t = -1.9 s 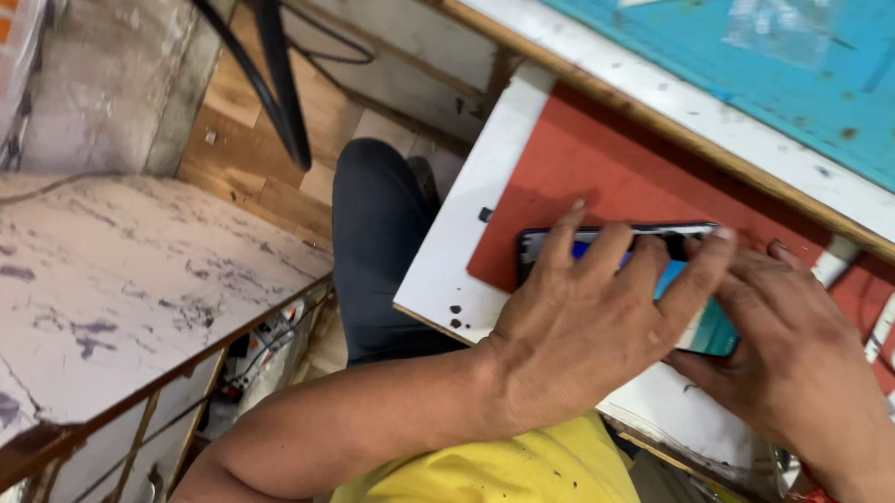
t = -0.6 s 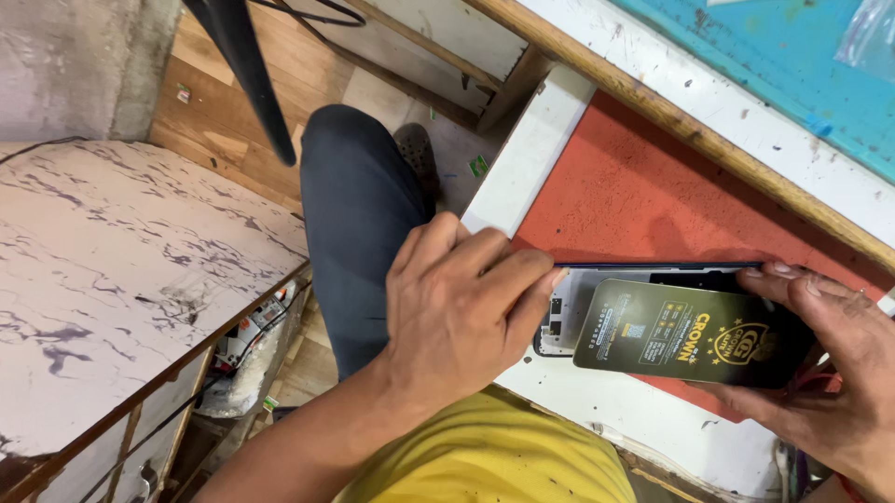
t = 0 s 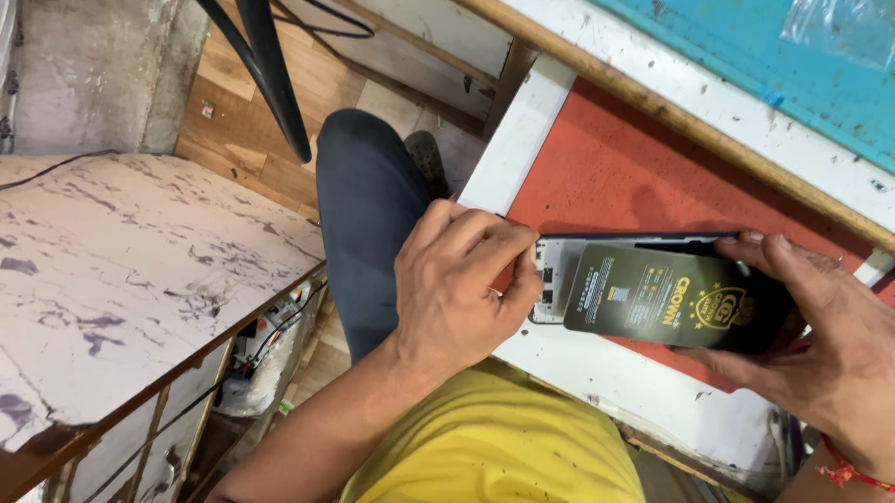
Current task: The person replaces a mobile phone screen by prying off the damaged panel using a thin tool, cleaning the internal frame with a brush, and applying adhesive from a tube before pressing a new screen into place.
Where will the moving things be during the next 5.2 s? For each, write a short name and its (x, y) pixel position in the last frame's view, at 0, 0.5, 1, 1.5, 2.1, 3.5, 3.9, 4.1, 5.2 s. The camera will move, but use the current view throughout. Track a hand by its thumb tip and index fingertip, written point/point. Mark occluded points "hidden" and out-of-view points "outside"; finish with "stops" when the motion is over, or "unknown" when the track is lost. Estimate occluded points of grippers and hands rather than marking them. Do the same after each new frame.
replacement phone screen with gold CROWN film: (678, 298) (676, 298) (679, 299) (675, 301) (680, 293) (658, 277) stops
blue phone body with exposed frame: (654, 279) (649, 279) (653, 280) (650, 284) (664, 275) (639, 270) stops
metal tweezers: hidden hidden hidden hidden outside outside outside outside (542, 344)
left hand: (530, 254)/(531, 236) (533, 343)/(544, 337) (526, 337)/(542, 324) (536, 291)/(530, 265) (655, 362)/(685, 238) (658, 358)/(690, 240) (506, 284)/(493, 219) (533, 341)/(512, 234) (519, 341)/(506, 259)
right hand: (696, 351)/(774, 230) (694, 345)/(771, 238) (693, 344)/(778, 241) (692, 350)/(773, 247) (716, 351)/(774, 232) (859, 382)/(881, 397) (851, 448)/(857, 447) (686, 443)/(719, 456) (534, 311)/(544, 304)

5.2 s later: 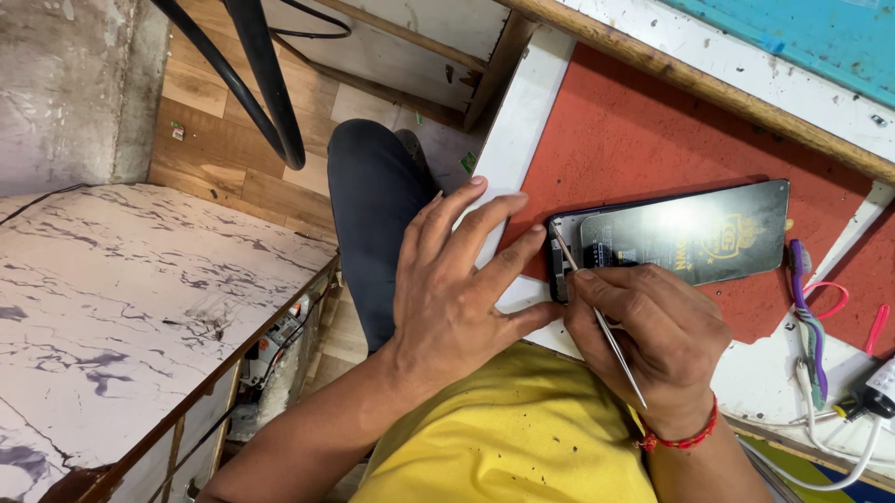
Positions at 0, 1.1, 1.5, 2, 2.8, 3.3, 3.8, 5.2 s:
metal tweezers: (601, 319) (606, 320) (598, 314) (602, 315) (594, 314) (598, 315) (597, 307) (629, 331)
left hand: (556, 320)/(537, 239) (489, 243)/(445, 219) (554, 318)/(534, 235) (549, 315)/(546, 221) (554, 316)/(539, 224) stops
right hand: (573, 288)/(587, 279) (582, 283)/(595, 285) (574, 285)/(583, 280) (575, 278)/(588, 280) (571, 286)/(583, 285) (571, 282)/(583, 280) (572, 273)/(585, 276) (591, 301)/(602, 299)

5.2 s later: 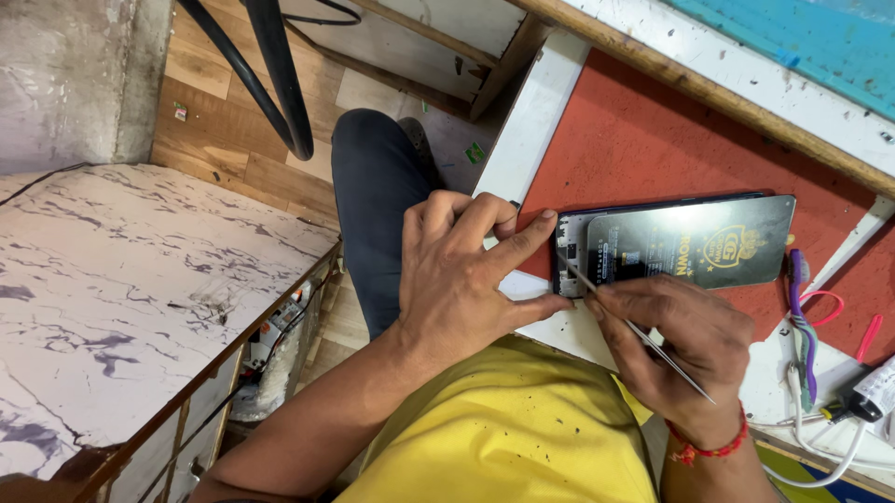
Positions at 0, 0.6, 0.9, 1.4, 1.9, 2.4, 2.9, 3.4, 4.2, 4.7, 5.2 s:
replacement phone screen with gold CROWN film: (689, 246) (689, 246) (689, 246) (689, 246) (689, 246) (689, 246) (689, 246) (697, 242) (665, 249) (716, 213) (644, 244)
blue phone body with exposed frame: (664, 243) (664, 243) (664, 243) (664, 243) (664, 243) (664, 243) (664, 243) (668, 237) (645, 243) (715, 218) (650, 238)
metal tweezers: (640, 334) (638, 312) (646, 325) (689, 338) (765, 421) (750, 413) (715, 417) (771, 380) (776, 358) stops
purple and green toothbrush: (803, 327) (803, 327) (803, 327) (803, 327) (803, 327) (803, 327) (803, 327) (809, 315) (838, 310) stops
left hand: (561, 317)/(553, 226) (563, 316)/(556, 223) (561, 315)/(557, 225) (560, 316)/(556, 226) (561, 302)/(564, 302) (527, 290)/(506, 277) (625, 298)/(618, 255) (716, 303)/(794, 210) (684, 306)/(752, 209) (828, 311)/(773, 162) (672, 225)/(713, 190)
right hand: (600, 302)/(612, 301) (608, 295)/(613, 295) (608, 316)/(611, 311) (643, 333)/(644, 322) (720, 401)/(738, 395) (715, 394)/(731, 393) (688, 378)/(709, 383) (787, 392)/(780, 365) (785, 386)/(797, 361) (673, 334)/(716, 275) (693, 356)/(727, 274)

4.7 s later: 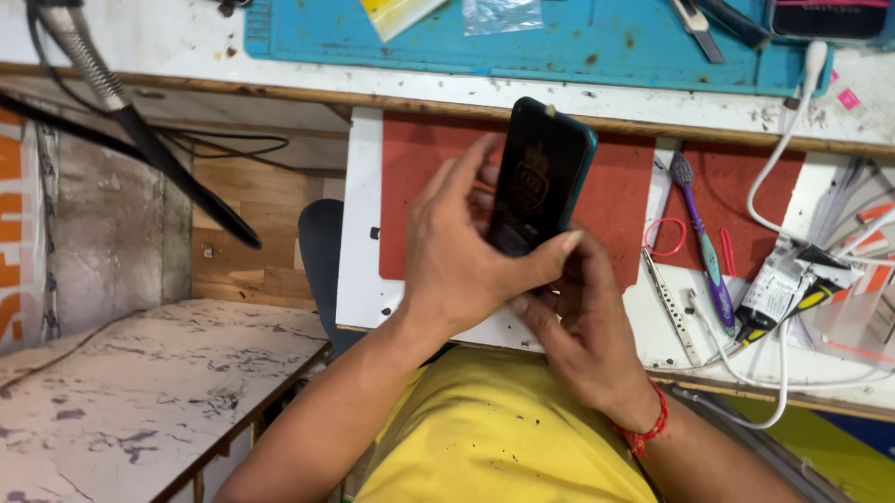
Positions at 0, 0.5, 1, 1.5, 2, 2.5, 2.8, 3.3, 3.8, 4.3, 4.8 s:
replacement phone screen with gold CROWN film: (531, 196) (482, 235) (458, 253) (467, 251) (470, 243) (478, 246) (474, 251) (466, 243) (471, 242) (477, 247) (457, 271)
blue phone body with exposed frame: (540, 200) (492, 230) (460, 253) (469, 247) (474, 240) (481, 245) (478, 250) (463, 253) (471, 252) (475, 260) (461, 265)
left hand: (565, 246)/(495, 149) (442, 214)/(482, 181) (358, 197)/(477, 187) (355, 207)/(481, 198) (360, 199)/(473, 189) (375, 194)/(490, 205) (372, 197)/(483, 210) (378, 199)/(463, 192) (362, 210)/(461, 206) (379, 214)/(454, 196) (421, 257)/(467, 204)
right hand: (523, 303)/(546, 245) (523, 315)/(528, 240) (532, 325)/(551, 272) (550, 311)/(571, 270) (480, 374)/(471, 328) (507, 307)/(543, 226) (488, 348)/(506, 278) (489, 327)/(487, 285) (507, 309)/(504, 286) (504, 322)/(500, 299) (484, 331)/(519, 263)

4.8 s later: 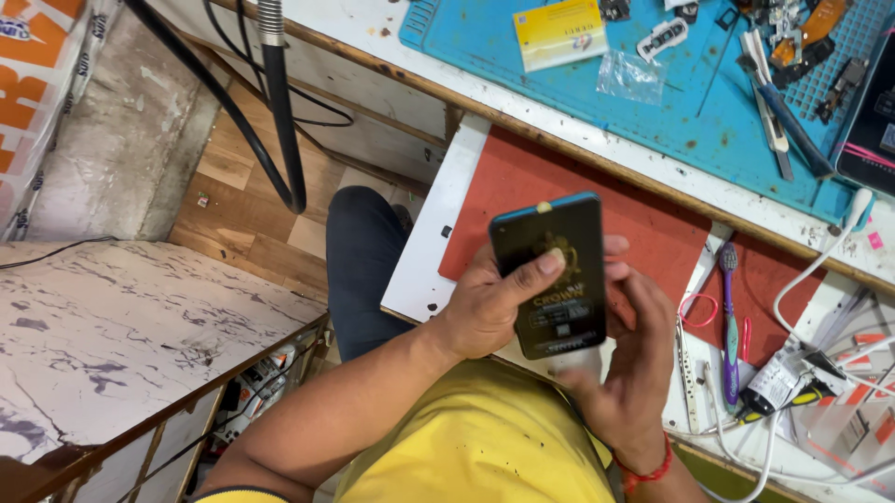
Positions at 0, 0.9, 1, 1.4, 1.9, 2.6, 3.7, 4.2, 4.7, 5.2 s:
replacement phone screen with gold CROWN film: (551, 278) (566, 265) (563, 263) (602, 278) (613, 304) (610, 292) (542, 278) (555, 279) (559, 274) (558, 250)
blue phone body with exposed frame: (551, 274) (575, 259) (572, 258) (615, 264) (629, 299) (624, 280) (548, 280) (562, 279) (567, 272) (564, 251)
left hand: (554, 256)/(593, 221) (509, 196)/(503, 160) (508, 193)/(507, 159) (552, 264)/(555, 228) (557, 287)/(576, 272) (591, 293)/(597, 265) (590, 303)/(636, 239) (562, 273)/(516, 206) (577, 270)/(613, 247) (574, 250)/(592, 220)
right hand: (562, 339)/(613, 286) (588, 306)/(626, 294) (586, 303)/(622, 294) (638, 293)/(736, 279) (598, 312)/(700, 281) (632, 300)/(682, 244) (585, 315)/(597, 272) (579, 355)/(587, 326) (620, 330)/(634, 308) (609, 347)/(613, 313)

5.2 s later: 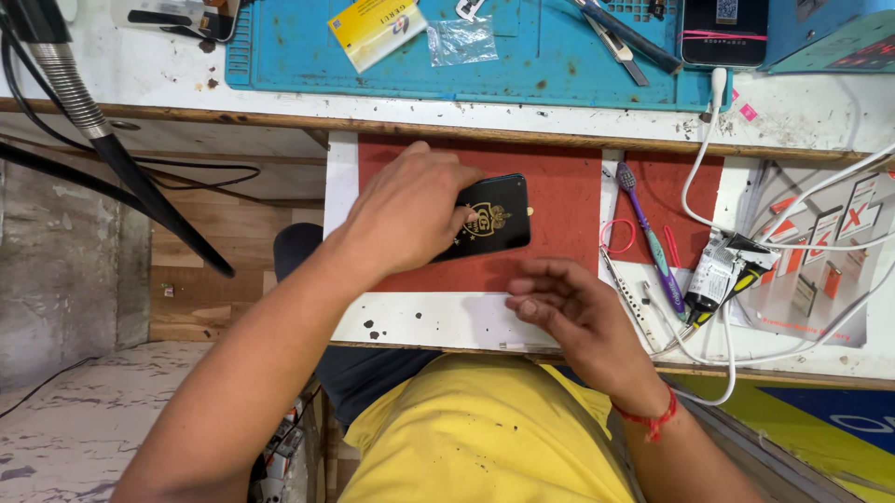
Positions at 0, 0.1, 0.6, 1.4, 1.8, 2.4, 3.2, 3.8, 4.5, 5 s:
replacement phone screen with gold CROWN film: (454, 224) (450, 225) (429, 214) (430, 219) (438, 221) (452, 233) (382, 233) (357, 223) (448, 221) (464, 219)
blue phone body with exposed frame: (454, 224) (450, 224) (427, 213) (432, 218) (440, 222) (453, 233) (454, 215) stops
crumpled adhesive tube with black cap: (715, 271) (715, 271) (715, 271) (701, 242) (681, 239) (681, 239) (694, 209) (727, 173) (679, 221) (648, 249)
left hand: (468, 218)/(475, 182) (462, 220)/(468, 182) (381, 243)/(357, 214) (442, 250)/(430, 228) (461, 265)/(447, 184) (473, 277)/(456, 191) (413, 284)/(376, 168) (395, 271)/(335, 169) (465, 267)/(434, 173) (484, 262)/(465, 187)
right hand: (539, 298)/(534, 264) (557, 281)/(576, 233) (807, 274)/(818, 284) (739, 224)/(751, 217) (545, 224)/(553, 207) (538, 218)/(536, 218) (701, 191)/(726, 161) (765, 177)/(766, 158) (684, 218)/(708, 198) (657, 251)/(677, 230)

